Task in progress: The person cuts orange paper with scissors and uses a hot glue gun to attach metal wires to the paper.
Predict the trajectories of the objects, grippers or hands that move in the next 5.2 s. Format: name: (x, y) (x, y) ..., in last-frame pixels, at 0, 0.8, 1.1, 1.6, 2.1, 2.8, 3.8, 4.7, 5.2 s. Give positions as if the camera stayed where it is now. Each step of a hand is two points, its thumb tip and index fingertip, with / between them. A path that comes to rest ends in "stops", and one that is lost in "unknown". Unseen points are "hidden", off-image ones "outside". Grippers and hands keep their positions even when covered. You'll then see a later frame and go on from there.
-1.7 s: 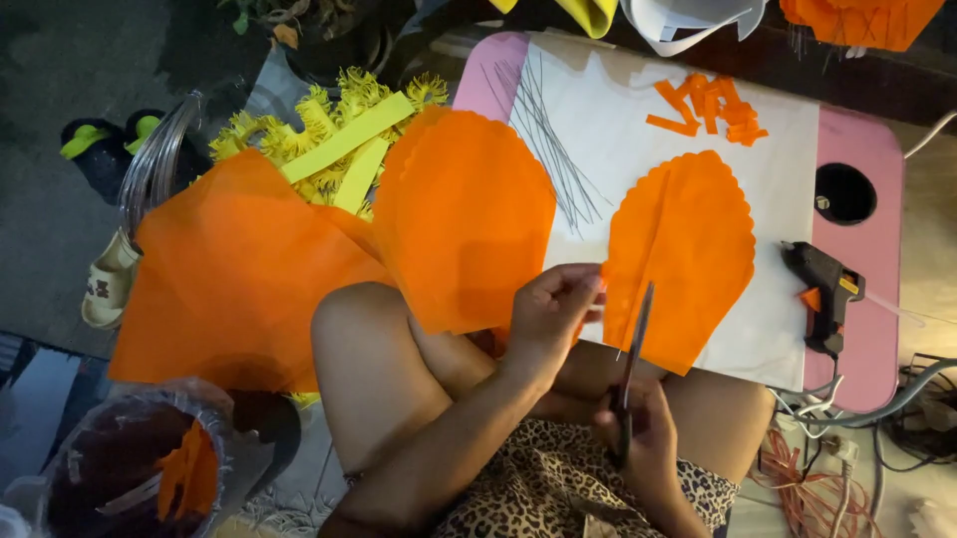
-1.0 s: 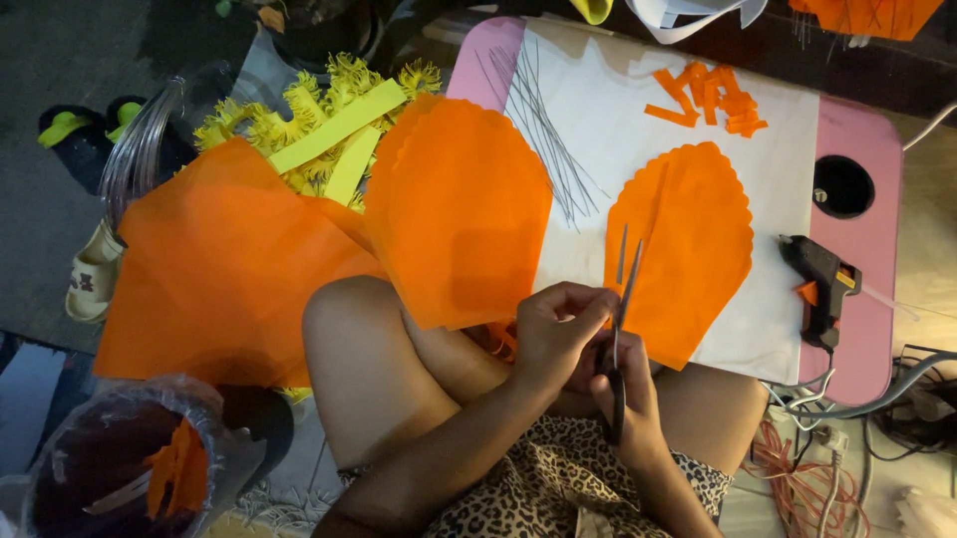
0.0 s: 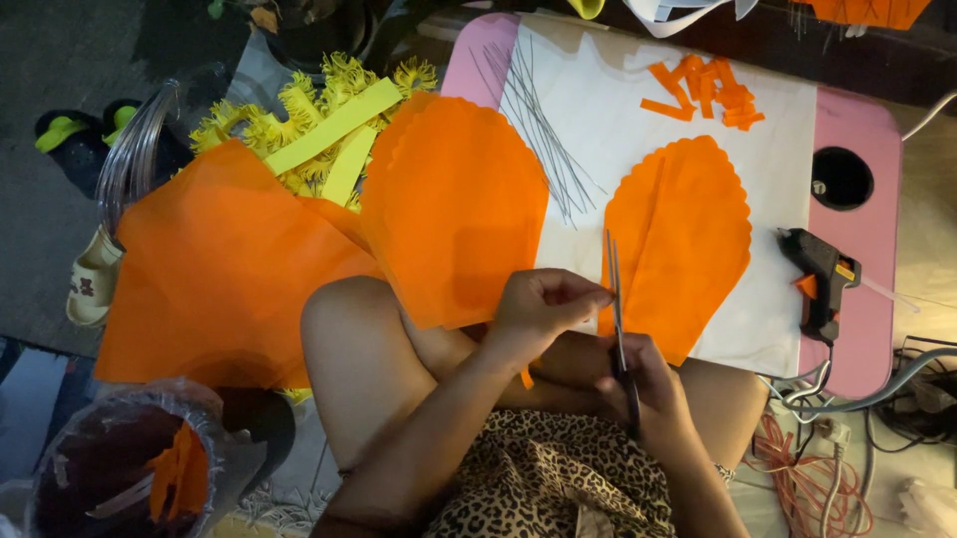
black-handled scissors: (621, 341) (624, 348) (622, 348) (608, 254) (511, 216) stops
long narrow orange paper strip: (526, 374) (587, 293) (585, 292) (486, 289) (454, 318) (461, 235) (436, 231) (552, 216) (576, 256)
single thin metal wire: hidden hidden hidden hidden hidden hidden (572, 104) (504, 193) (503, 205)
left hand: (604, 300)/(607, 296) (580, 286)/(581, 274) (576, 282)/(574, 270) (491, 263)/(480, 264) (449, 292)/(466, 285) (474, 280)/(440, 201) (438, 253)/(432, 222) (544, 198)/(553, 192) (602, 236)/(606, 243)
right hand: (601, 381)/(607, 350) (608, 394)/(613, 362) (615, 395)/(624, 361) (609, 310)/(623, 264) (516, 243)/(526, 233) (575, 180)/(575, 202) (625, 142)/(623, 156) (604, 273)/(605, 263) (625, 274)/(627, 262)

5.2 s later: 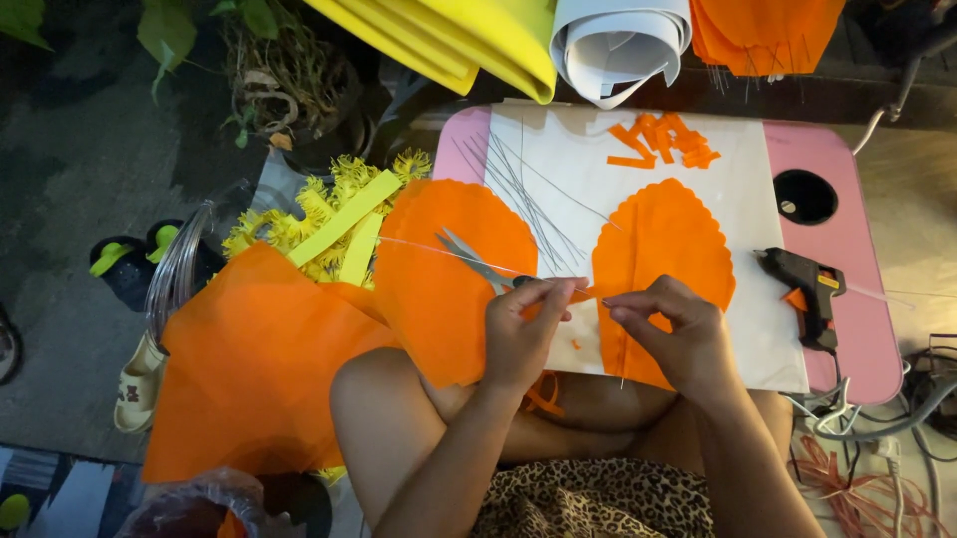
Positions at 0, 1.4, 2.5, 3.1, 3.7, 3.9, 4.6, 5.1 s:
long narrow orange paper strip: (561, 302) (549, 308) (522, 296) (479, 328) (478, 326) (475, 325) (481, 329) (492, 255)
single thin metal wire: (493, 267) (505, 280) (539, 294) (540, 323) (538, 318) (541, 321) (544, 329) (693, 272)
left hand: (579, 282)/(586, 287) (560, 295)/(570, 303) (520, 280)/(531, 276) (481, 286)/(480, 275) (477, 271)/(471, 265) (465, 271)/(458, 257) (451, 274)/(444, 261) (590, 211)/(592, 198)
right hand: (612, 312)/(612, 300) (637, 333)/(630, 331) (654, 354)/(647, 352) (651, 387)/(641, 385) (642, 389)/(631, 389) (641, 389)/(629, 390) (644, 395)/(635, 393) (743, 377)/(740, 378)

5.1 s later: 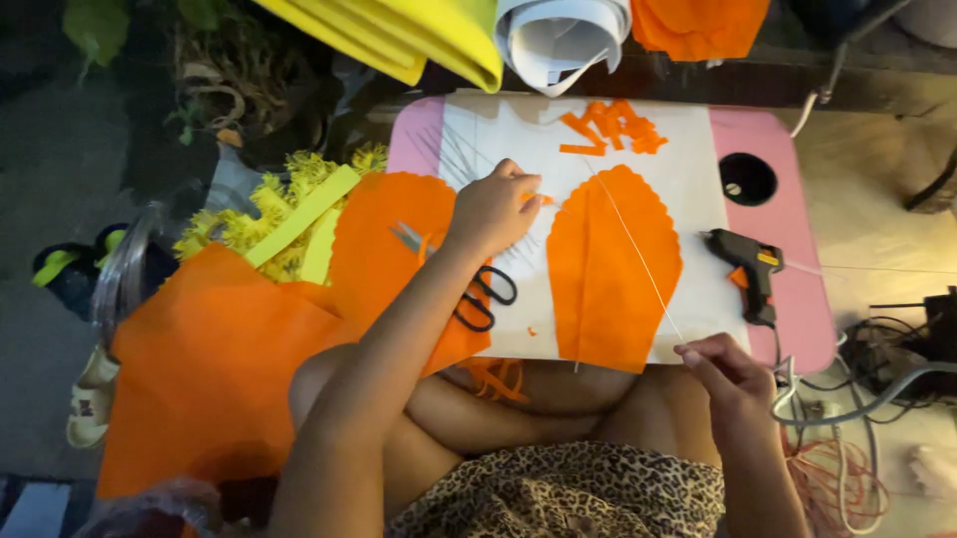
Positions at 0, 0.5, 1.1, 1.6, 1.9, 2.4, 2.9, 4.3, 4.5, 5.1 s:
long narrow orange paper strip: (431, 244) (471, 250) (517, 257) stops
single thin metal wire: (639, 254) (714, 279) (687, 258) (649, 270) stops
black hot glue gun: (749, 265) (749, 265) (749, 265) (749, 265) (749, 265) (749, 265) (749, 265) (770, 245) (748, 212) (674, 186)
left hand: (536, 197)/(539, 185) (506, 200)/(491, 213) (599, 296)/(606, 242) (612, 298)/(602, 234) (624, 289)/(614, 236) (636, 257)/(629, 218) (636, 261)/(623, 221) (630, 265)/(618, 235) (634, 265)/(621, 231) (634, 261)/(623, 222)
right hand: (687, 354)/(684, 355) (744, 384)/(742, 377) (707, 363)/(709, 342) (664, 355)/(664, 333) (662, 355)/(659, 333) (661, 353)/(655, 334) (659, 356)/(655, 337) (770, 278)/(798, 277) (751, 247)/(778, 240) (680, 212)/(707, 200)

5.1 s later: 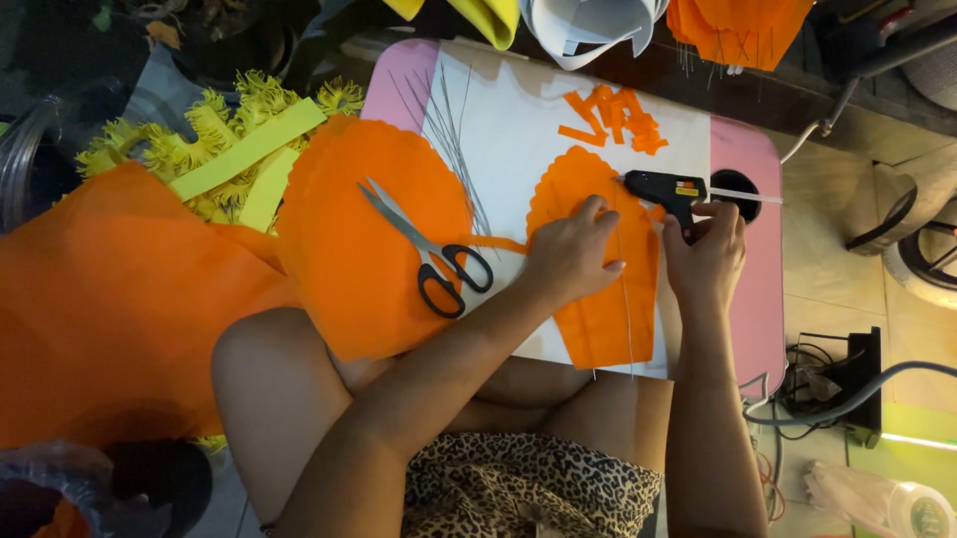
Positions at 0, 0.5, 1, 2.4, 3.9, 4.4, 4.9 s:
single thin metal wire: (625, 281) (626, 281) (625, 282) (629, 284) (650, 290) (634, 304) hidden
black hot glue gun: (670, 194) (670, 196) (673, 202) (674, 206) (727, 282) stops
right hand: (668, 222)/(699, 215) (670, 226)/(702, 216) (672, 235)/(704, 223) (677, 238)/(708, 226) (715, 299)/(735, 297) (617, 252)/(615, 243) (508, 241)/(506, 235)

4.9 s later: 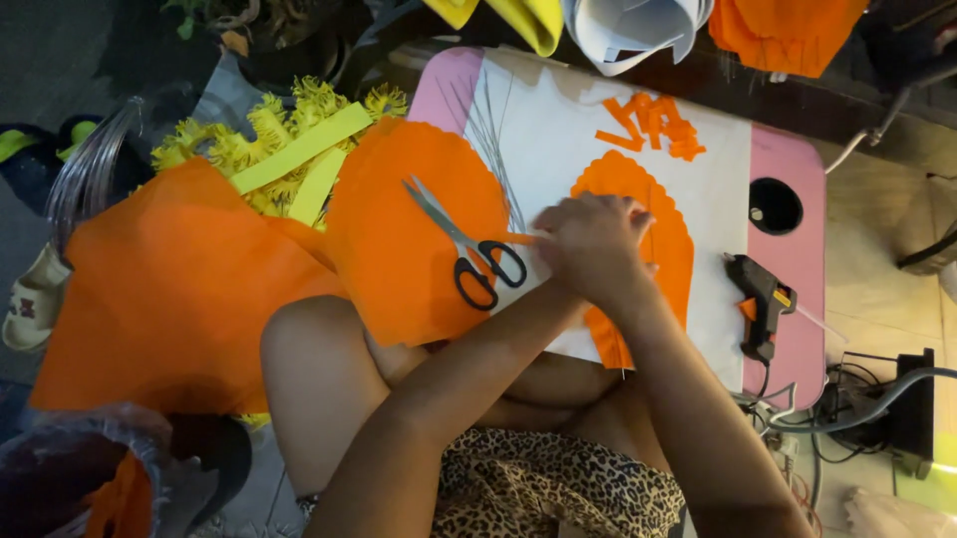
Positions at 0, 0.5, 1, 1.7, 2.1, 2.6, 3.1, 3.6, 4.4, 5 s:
long narrow orange paper strip: (522, 239) (549, 248) (508, 273) (519, 206) (661, 304) (662, 315) (648, 313) (692, 325) (652, 281) (653, 285)
right hand: (544, 239)/(543, 234) (569, 188)/(577, 186) (520, 269)/(533, 253) (530, 231)/(538, 222) (790, 316)/(724, 311) (639, 312)/(653, 300) (631, 309)/(638, 298) (689, 284)/(694, 287) (663, 207)/(663, 210) (658, 208)/(660, 216)

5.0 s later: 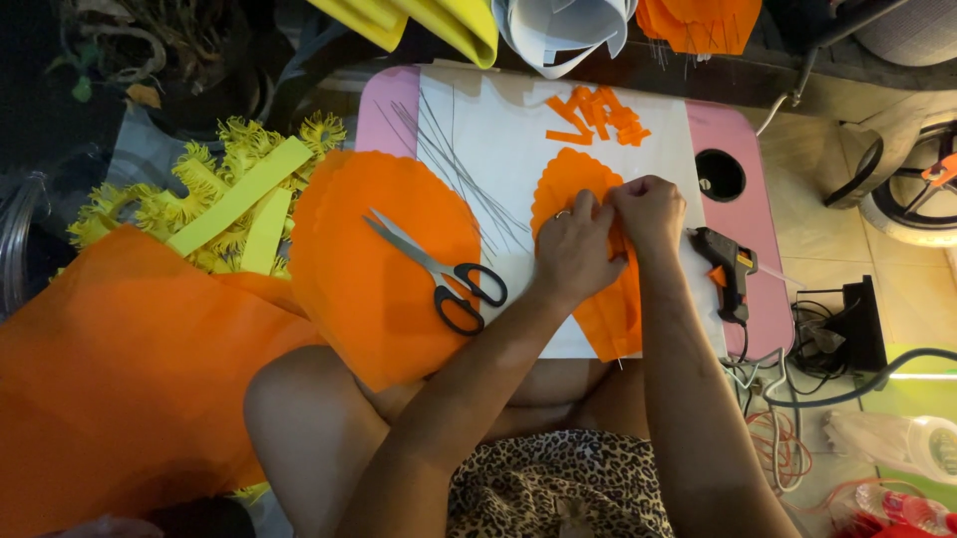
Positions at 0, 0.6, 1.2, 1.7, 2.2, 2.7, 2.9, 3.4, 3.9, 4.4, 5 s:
right hand: (618, 195)/(621, 203) (614, 195)/(621, 196) (614, 196)/(611, 178) (612, 195)/(607, 178) (617, 195)/(610, 185) (624, 207)/(607, 185) (636, 199)/(613, 183) (630, 212)/(606, 191) (633, 205)/(614, 184) (637, 206)/(620, 189) (643, 217)/(621, 202)

